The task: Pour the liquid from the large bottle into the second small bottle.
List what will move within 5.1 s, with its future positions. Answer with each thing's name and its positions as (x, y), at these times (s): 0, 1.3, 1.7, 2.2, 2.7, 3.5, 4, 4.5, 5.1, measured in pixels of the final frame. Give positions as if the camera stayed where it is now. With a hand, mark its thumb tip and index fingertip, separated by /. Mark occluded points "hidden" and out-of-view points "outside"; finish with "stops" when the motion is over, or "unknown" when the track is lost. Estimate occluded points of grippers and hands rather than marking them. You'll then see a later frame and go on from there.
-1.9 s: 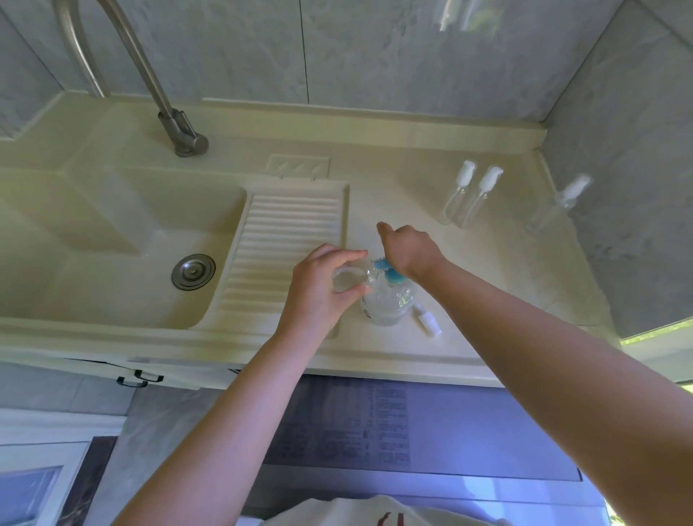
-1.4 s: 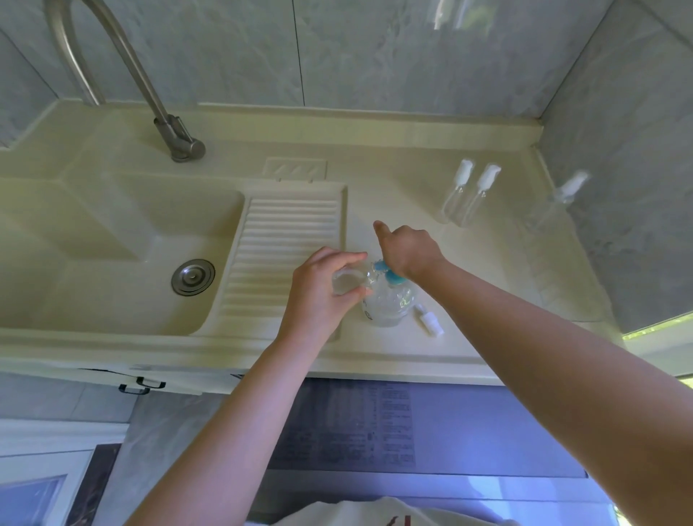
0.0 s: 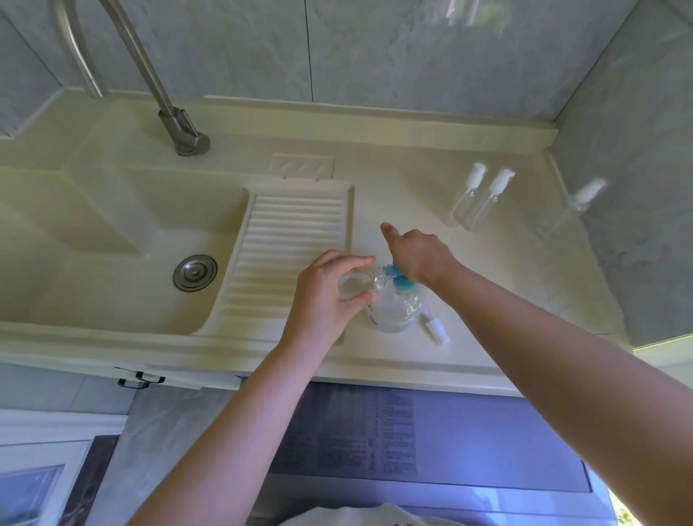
right hand: (388, 223)/(398, 257) (394, 228)/(401, 263) stops

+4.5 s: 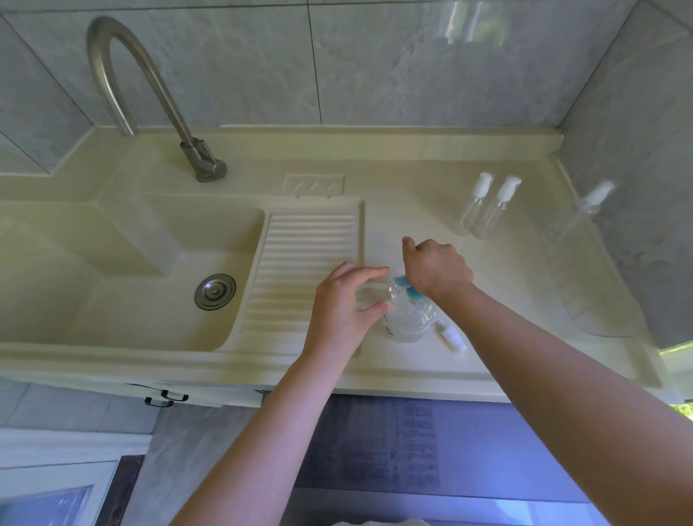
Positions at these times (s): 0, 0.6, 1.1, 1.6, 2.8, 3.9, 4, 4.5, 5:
right hand: (412, 238)/(416, 269) (407, 236)/(416, 268) (409, 234)/(417, 266) (405, 234)/(415, 267) (411, 239)/(419, 270) (399, 233)/(414, 266) (398, 233)/(414, 266) (409, 238)/(417, 271) (403, 237)/(418, 271)

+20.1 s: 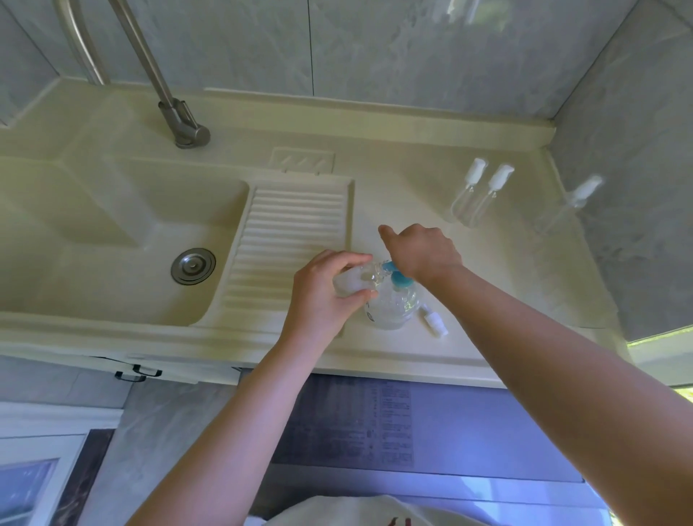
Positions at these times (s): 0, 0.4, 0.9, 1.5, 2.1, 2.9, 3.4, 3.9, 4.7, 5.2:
right hand: (388, 227)/(403, 258) (384, 215)/(403, 255) (384, 213)/(403, 253) (381, 220)/(402, 254) (385, 216)/(403, 254) (389, 220)/(403, 253) stops

